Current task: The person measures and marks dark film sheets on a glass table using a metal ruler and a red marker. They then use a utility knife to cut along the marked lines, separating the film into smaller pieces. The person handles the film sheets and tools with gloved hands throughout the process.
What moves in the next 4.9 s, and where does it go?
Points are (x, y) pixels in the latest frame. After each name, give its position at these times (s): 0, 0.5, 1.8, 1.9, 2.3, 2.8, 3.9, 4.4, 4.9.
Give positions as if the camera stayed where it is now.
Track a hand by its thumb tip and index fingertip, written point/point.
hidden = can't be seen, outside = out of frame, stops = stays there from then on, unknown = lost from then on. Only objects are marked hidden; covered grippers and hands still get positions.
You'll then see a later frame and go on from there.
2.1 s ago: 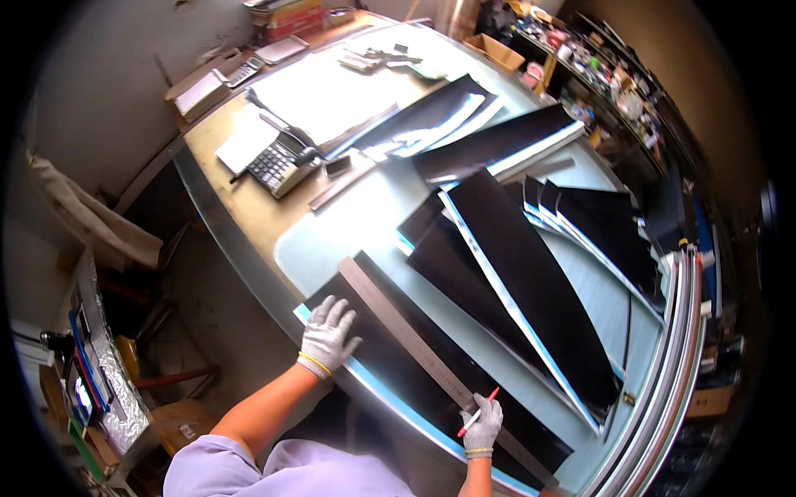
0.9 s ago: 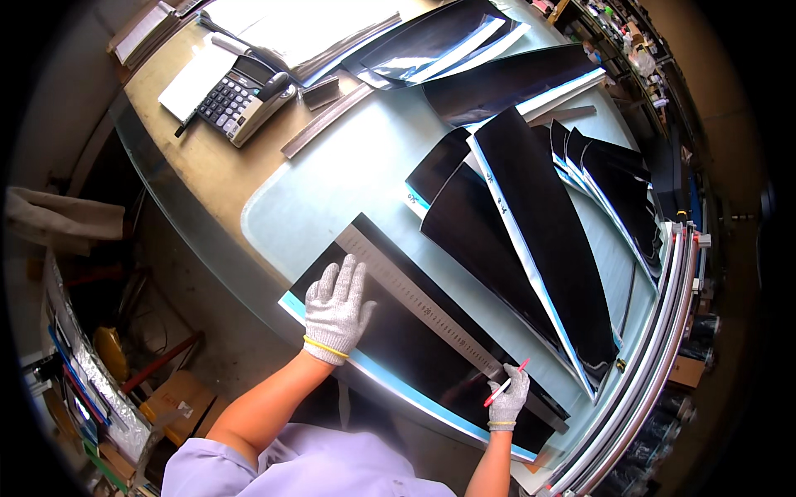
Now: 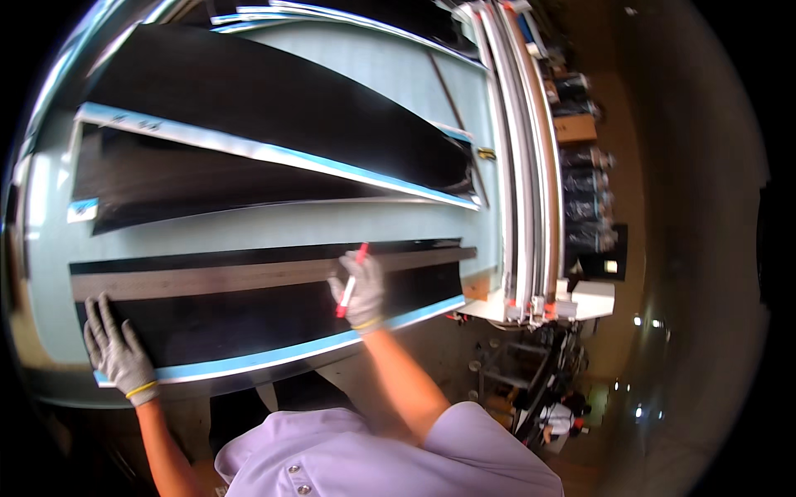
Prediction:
long steel ruler: (274, 275) (290, 273) (167, 277) (166, 276) (167, 275) (171, 277) (377, 255) stops
red and white marker: (352, 281) (343, 280) (206, 291) (211, 290) (215, 290) (212, 290) (477, 285) (469, 253) (469, 254)
left hand: (117, 323)/(99, 293) (103, 318)/(86, 290) (156, 328)/(124, 294) (159, 327)/(127, 294) (161, 328)/(128, 294) (162, 330)/(128, 296) (391, 299)/(400, 264) (388, 290)/(391, 260) (389, 289)/(388, 262)
right hand: (332, 279)/(344, 258) (320, 277)/(340, 254) (194, 287)/(189, 268) (200, 286)/(192, 268) (207, 286)/(195, 264) (207, 287)/(192, 266) (466, 273)/(467, 273) (456, 244)/(459, 245) (456, 245)/(459, 246)

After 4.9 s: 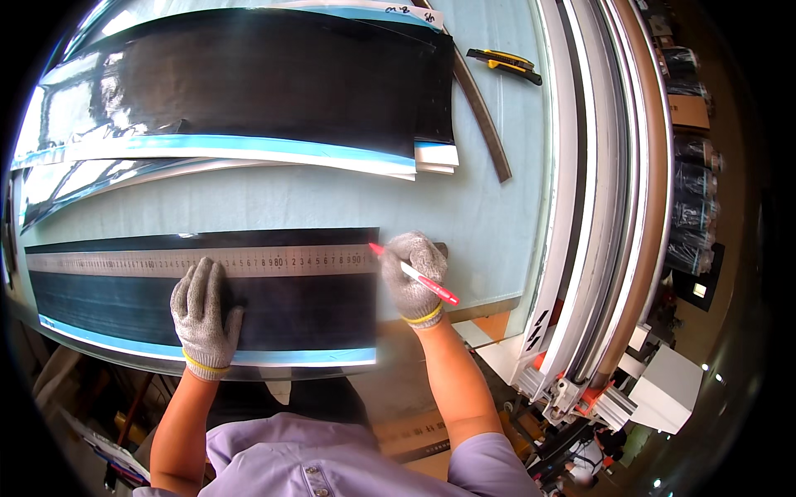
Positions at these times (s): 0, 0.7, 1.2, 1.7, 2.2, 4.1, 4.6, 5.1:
long steel ruler: (199, 262) (198, 263) (197, 263) (187, 259) (148, 262) (93, 294) (107, 303) (149, 291)
red and white marker: (413, 273) (413, 268) (415, 267) (396, 247) (389, 258) (184, 321) (168, 323) (155, 314)
left hand: (231, 307)/(214, 266) (229, 310)/(215, 266) (229, 309)/(215, 265) (236, 298)/(219, 258) (119, 260)/(105, 260) (71, 311)/(51, 299) (65, 307)/(45, 295) (60, 302)/(45, 291)
right hand: (384, 247)/(390, 251) (383, 246)/(389, 250) (386, 242)/(392, 247) (393, 251)/(393, 235) (371, 265)/(383, 246) (190, 324)/(167, 301) (164, 316)/(156, 303) (148, 309)/(148, 300)

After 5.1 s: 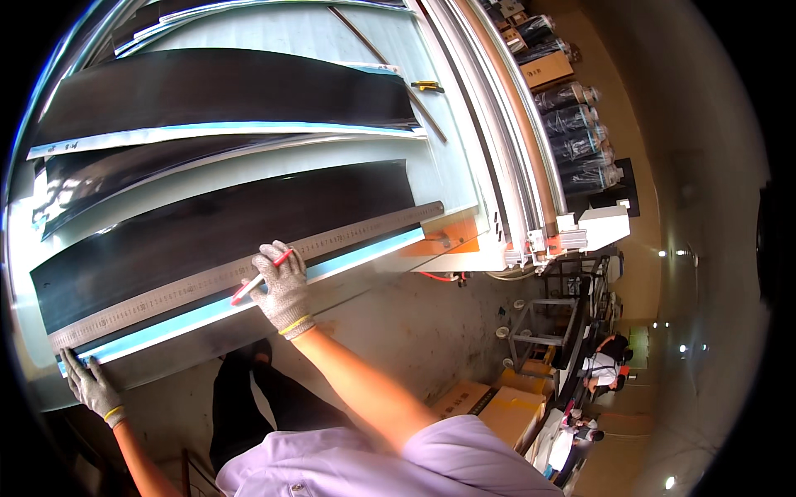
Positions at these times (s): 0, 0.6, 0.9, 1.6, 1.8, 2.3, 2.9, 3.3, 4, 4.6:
long steel ruler: (236, 273) (185, 289) (133, 310) (94, 325) (94, 324) (95, 327) (150, 293) (301, 253) (316, 255) (316, 254)
red and white marker: (261, 277) (280, 272) (191, 306) (102, 340) (101, 339) (100, 340) (163, 340) (439, 258) (440, 217) (437, 215)
left hand: (85, 356)/(62, 344) (98, 359)/(69, 344) (109, 368)/(81, 350) (105, 370)/(88, 356) (105, 369)/(88, 356) (105, 369)/(87, 357) (110, 358)/(78, 339) (338, 294)/(329, 254) (348, 279)/(324, 256) (348, 277)/(323, 255)
right hand: (246, 281)/(257, 260) (262, 276)/(268, 255) (180, 306)/(180, 293) (105, 341)/(91, 333) (105, 342)/(91, 333) (104, 343)/(89, 333) (142, 343)/(140, 302) (416, 247)/(418, 241) (415, 212)/(420, 209) (413, 212)/(417, 208)

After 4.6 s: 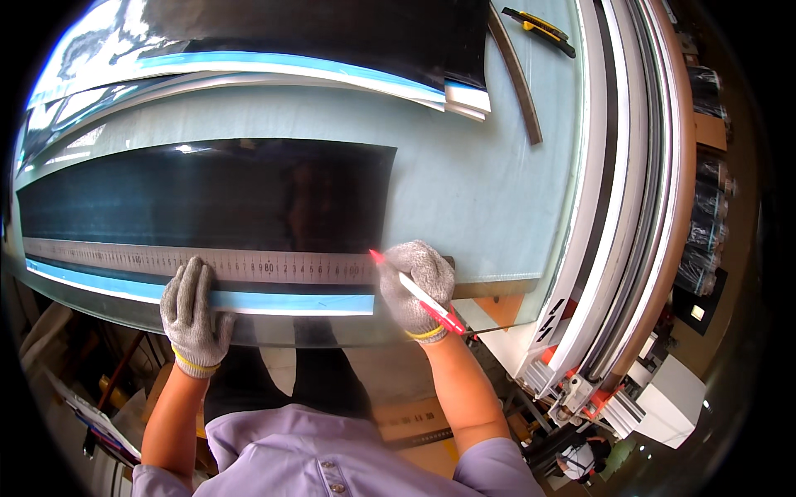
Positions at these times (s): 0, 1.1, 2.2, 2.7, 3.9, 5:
long steel ruler: (189, 262) (185, 270) (89, 242) (50, 244) (109, 252) (173, 219)
red and white marker: (417, 292) (436, 276) (184, 287) (57, 253) (75, 241) (71, 229)
left hand: (227, 309)/(200, 267) (228, 308)/(204, 265) (97, 275)/(69, 254) (45, 268)/(35, 253) (46, 230)/(49, 228) (38, 213)/(48, 217)
right hand: (378, 260)/(385, 260) (395, 249)/(400, 244) (186, 265)/(178, 253) (68, 232)/(60, 230) (70, 235)/(71, 226) (69, 233)/(69, 213)

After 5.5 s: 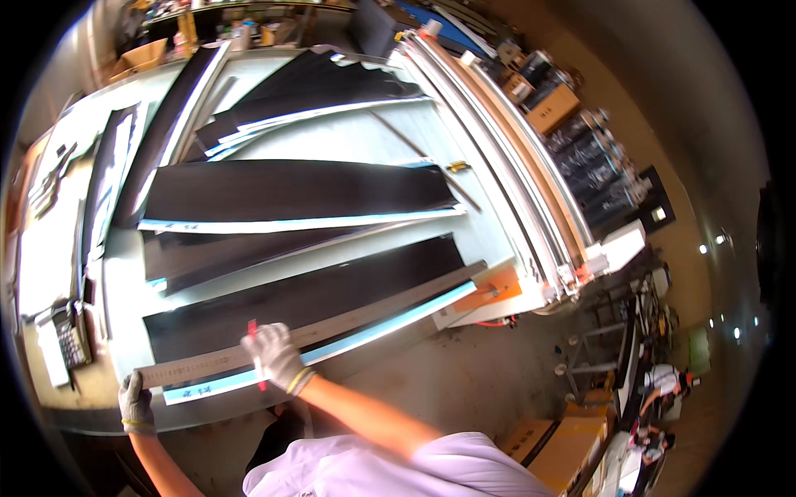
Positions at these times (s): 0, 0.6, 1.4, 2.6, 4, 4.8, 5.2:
long steel ruler: (305, 337) (200, 259) (107, 258) (122, 207) hidden hidden hidden
red and white marker: (257, 354) (176, 387) (139, 348) hidden hidden hidden hidden
dark film sheet with blue edge: (302, 318) (302, 318) (286, 316) (308, 312) (361, 301) (369, 274) (369, 274)
narrow brown metal straightedge: (429, 159) (429, 159) (429, 159) (429, 159) (465, 217) (450, 227) (449, 223)
left hand: (135, 371)/(140, 377) (178, 442)/(167, 446) (122, 351)/(126, 366) (138, 310)/(126, 293) (436, 298)/(433, 269) (437, 238)/(436, 226) (438, 241)/(438, 219)
right hand: (251, 353)/(243, 338) (168, 382)/(158, 378) (211, 344)/(221, 345) (284, 326)/(292, 326) (485, 304)/(491, 292) (472, 325)/(477, 309) (475, 307)/(473, 290)

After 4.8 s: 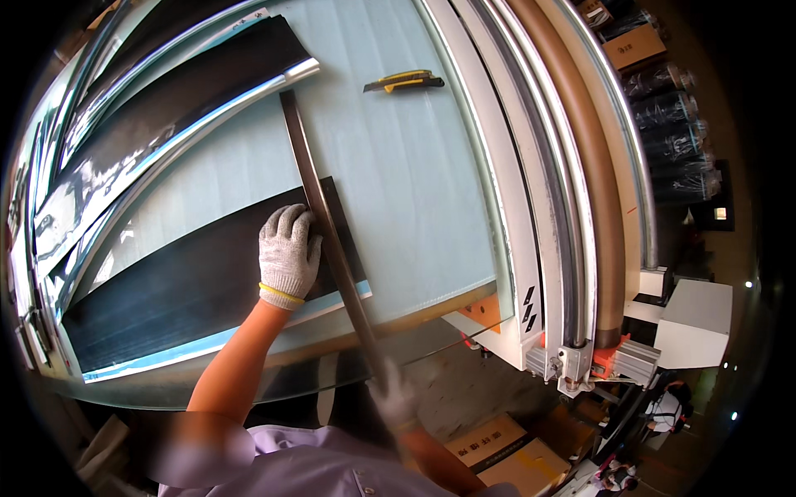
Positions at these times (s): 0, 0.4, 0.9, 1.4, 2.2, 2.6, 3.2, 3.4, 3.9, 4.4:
left hand: (316, 239)/(312, 218) (321, 244)/(320, 204) stops
right hand: (372, 381)/(390, 358) (373, 367)/(376, 339) (382, 363)/(378, 339) (382, 362)/(376, 343) (383, 362)/(376, 343) (380, 366)/(376, 346) (384, 363)/(377, 344) stops

